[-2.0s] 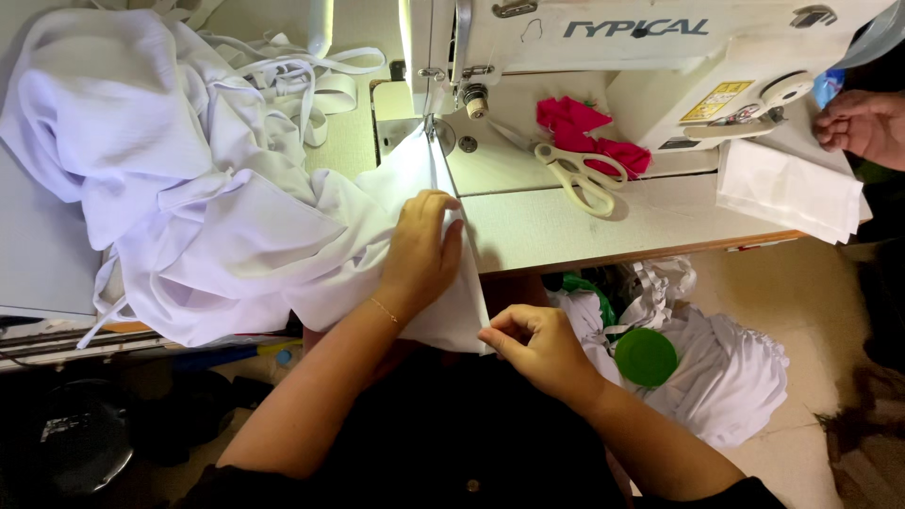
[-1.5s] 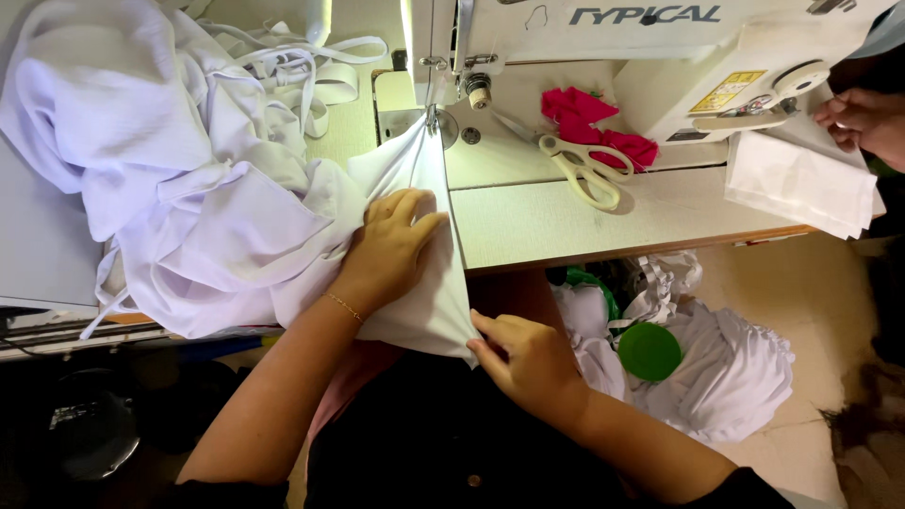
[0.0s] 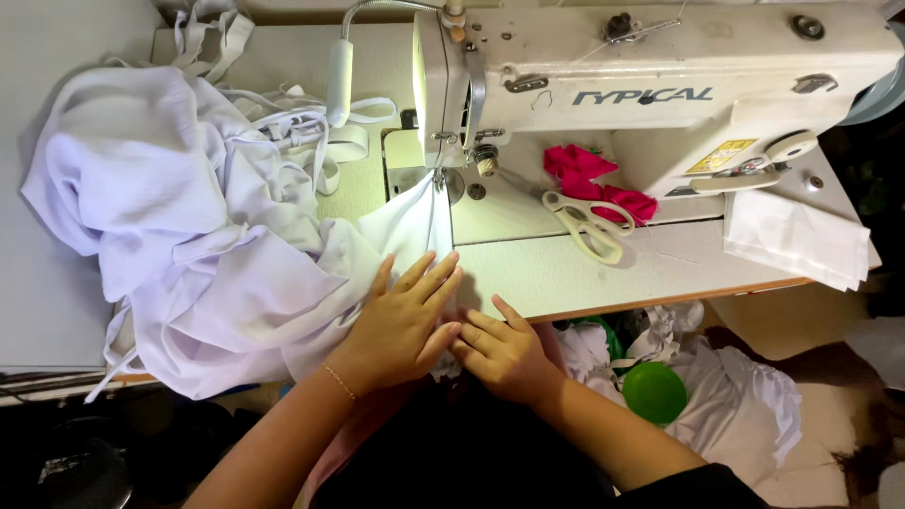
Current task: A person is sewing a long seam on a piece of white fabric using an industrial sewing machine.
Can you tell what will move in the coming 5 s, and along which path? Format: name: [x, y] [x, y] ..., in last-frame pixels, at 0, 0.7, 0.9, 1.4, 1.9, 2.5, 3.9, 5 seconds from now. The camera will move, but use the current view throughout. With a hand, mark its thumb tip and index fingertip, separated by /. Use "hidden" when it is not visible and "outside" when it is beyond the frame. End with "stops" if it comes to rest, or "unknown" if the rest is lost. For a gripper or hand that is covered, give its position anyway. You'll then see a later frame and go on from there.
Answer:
white fabric garment: [269, 262] [268, 253] [270, 248] [269, 246] [277, 241] [281, 213] [281, 269] [283, 269]
left hand: [453, 329]/[461, 272] [442, 319]/[455, 279] [441, 298]/[455, 260] [440, 256]/[447, 225] [391, 325]/[377, 237] [331, 285]/[335, 242] [472, 435]/[459, 444] [434, 291]/[414, 243]
right hand: [459, 348]/[451, 341] [451, 339]/[442, 328] [458, 326]/[448, 310] [463, 279]/[449, 268] [476, 269]/[458, 265] [466, 326]/[455, 317] [512, 387]/[478, 376] [503, 407]/[511, 403]

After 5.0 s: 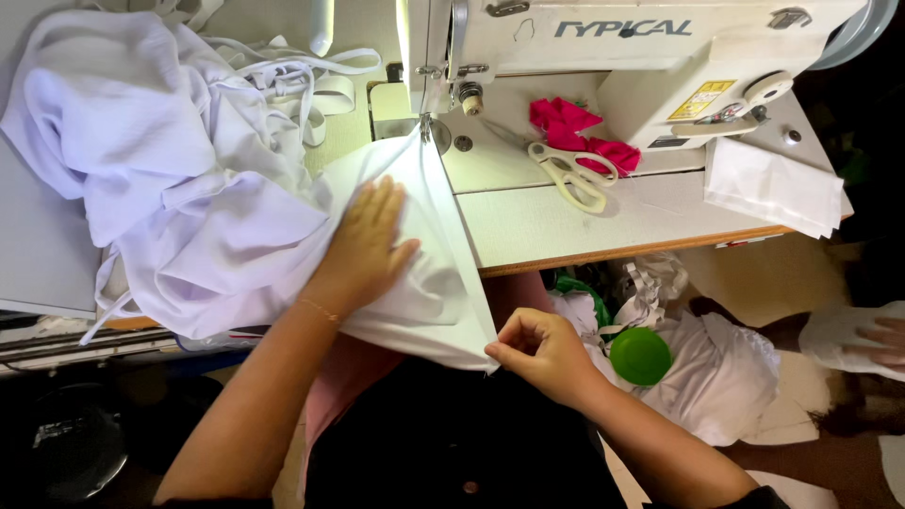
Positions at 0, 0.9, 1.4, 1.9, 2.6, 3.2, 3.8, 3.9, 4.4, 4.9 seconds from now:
white fabric garment: [269, 212] [268, 208] [272, 205] [278, 207] [266, 203] [263, 195] [265, 190] [264, 189] [264, 187] [269, 170]
left hand: [420, 238]/[399, 192] [424, 248]/[442, 241] [440, 262]/[435, 262] [455, 341]/[462, 335] [447, 292]/[454, 246] [438, 255]/[449, 213] [432, 209]/[440, 173] [429, 203]/[435, 167] [413, 259]/[398, 193] [380, 270]/[366, 183]
right hand: [488, 345]/[496, 343] [475, 365]/[470, 339] [478, 373]/[472, 377] [474, 347]/[473, 356] [465, 310]/[447, 302] [452, 272]/[439, 260] [452, 232]/[439, 220] [451, 223]/[437, 214] [463, 201]/[443, 191] [446, 257]/[442, 249]

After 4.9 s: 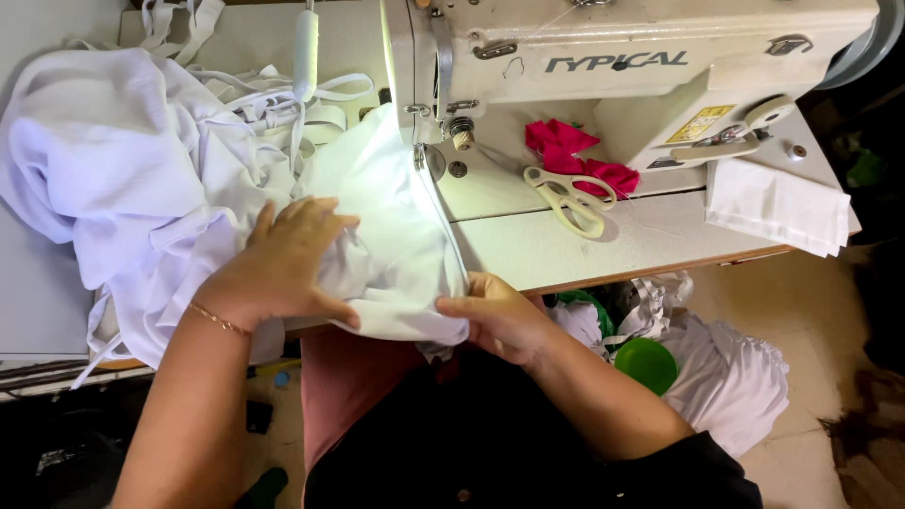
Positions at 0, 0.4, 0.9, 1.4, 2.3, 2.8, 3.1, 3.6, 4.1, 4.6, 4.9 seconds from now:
white fabric garment: [257, 212] [286, 229] [286, 237] [268, 242] [267, 237] [270, 239] [274, 244] [275, 261] stops
left hand: [373, 307]/[358, 218] [274, 214]/[287, 213] [248, 208]/[250, 204] [420, 313]/[399, 319] [338, 218]/[335, 225] [384, 229]/[385, 199] [382, 219]/[384, 190] [380, 254]/[402, 227] [427, 248]/[451, 233] [454, 245]/[445, 252] [428, 260]/[420, 231]
right hand: [441, 292]/[437, 280] [513, 223]/[483, 226] [439, 449]/[422, 441] [410, 428]/[405, 406] [448, 469]/[446, 472] [465, 388]/[465, 347] [462, 421]/[455, 353] [484, 508]/[482, 495] [493, 503]/[490, 493] [506, 497]/[499, 486] [499, 496]/[487, 485]

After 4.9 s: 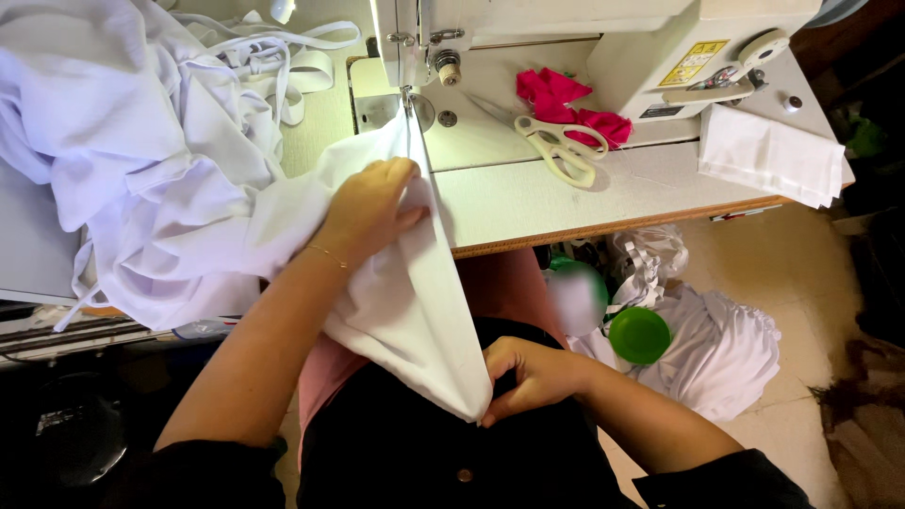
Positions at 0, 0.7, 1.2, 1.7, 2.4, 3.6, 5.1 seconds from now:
white fabric garment: [262, 206] [263, 204] [261, 204] [269, 208] [267, 204] [260, 198] [244, 189]
left hand: [417, 212]/[409, 182] [416, 211]/[406, 213] [425, 221]/[418, 225] [439, 337]/[456, 289] [420, 306]/[449, 287] [469, 341]/[467, 334] [422, 224]/[425, 216]
right hand: [484, 429]/[473, 420] [467, 428]/[463, 424] [466, 422]/[464, 421] [467, 418]/[461, 417] [477, 421]/[473, 418] [495, 294]/[477, 291] [450, 286]/[438, 280]

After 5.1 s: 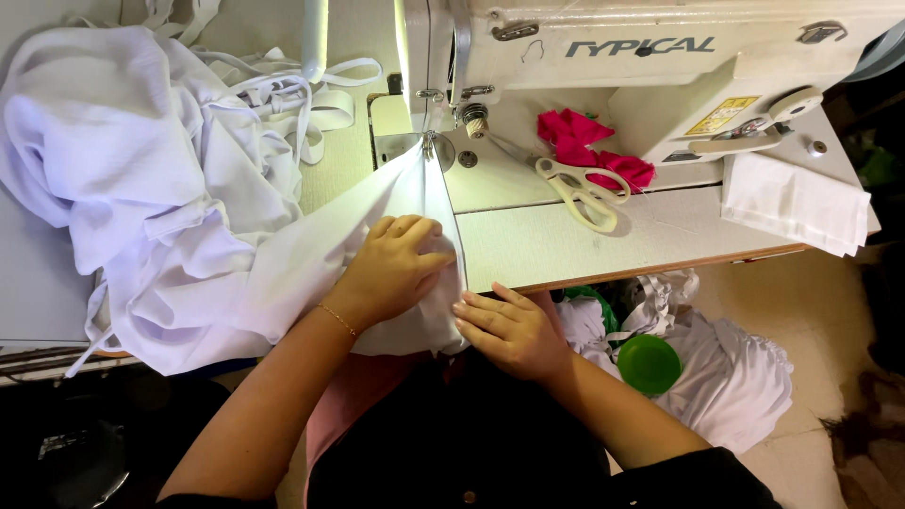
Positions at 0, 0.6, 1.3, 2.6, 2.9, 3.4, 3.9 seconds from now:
white fabric garment: [262, 233] [255, 229] [249, 223] [252, 212] [256, 214] [268, 200] [279, 199]
left hand: [439, 264]/[443, 257] [432, 281]/[447, 256] [427, 246]/[444, 218] [416, 196]/[428, 179] [404, 210]/[415, 194] [348, 220]/[342, 220] [292, 132]/[261, 141]
right hand: [468, 335]/[456, 329] [448, 337]/[442, 329] [450, 291]/[441, 280] [442, 227]/[431, 218] [479, 229]/[472, 219] [512, 223]/[498, 234] [441, 388]/[432, 384]

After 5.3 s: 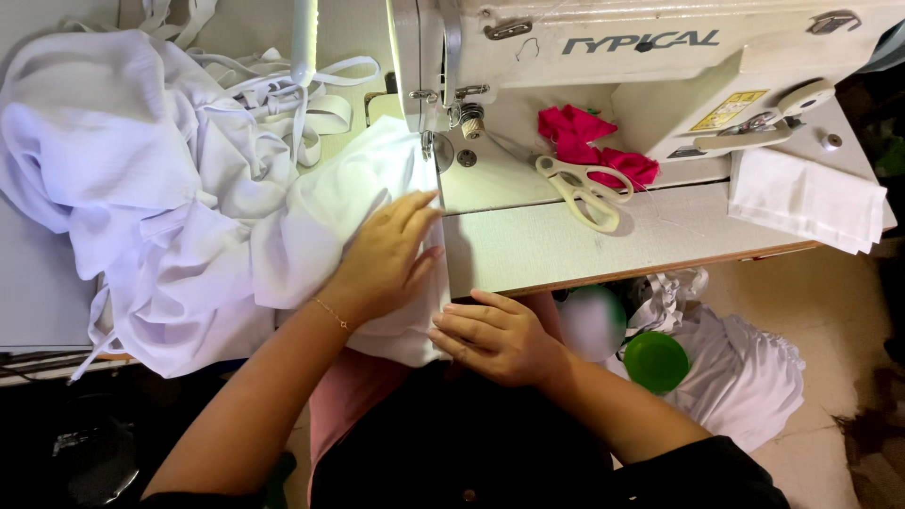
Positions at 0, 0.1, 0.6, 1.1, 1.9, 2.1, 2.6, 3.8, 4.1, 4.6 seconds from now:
white fabric garment: [257, 229] [260, 226] [257, 229] [260, 230] [243, 220] [242, 219] [246, 215] [258, 213] [255, 212] [251, 210]
left hand: [436, 256]/[442, 236] [418, 246]/[417, 203] [405, 268]/[437, 251] [405, 266]/[440, 245] [407, 266]/[438, 246] [411, 244]/[440, 232] [412, 226]/[442, 204] [435, 259]/[444, 221] [433, 263]/[444, 224] [433, 240]/[444, 198]
right hand: [447, 349]/[437, 344] [451, 351]/[437, 339] [453, 361]/[437, 348] [440, 356]/[428, 343] [443, 349]/[425, 340] [443, 333]/[434, 323] [446, 299]/[436, 291] [439, 293]/[432, 284] [439, 295]/[428, 286] [442, 272]/[429, 257]

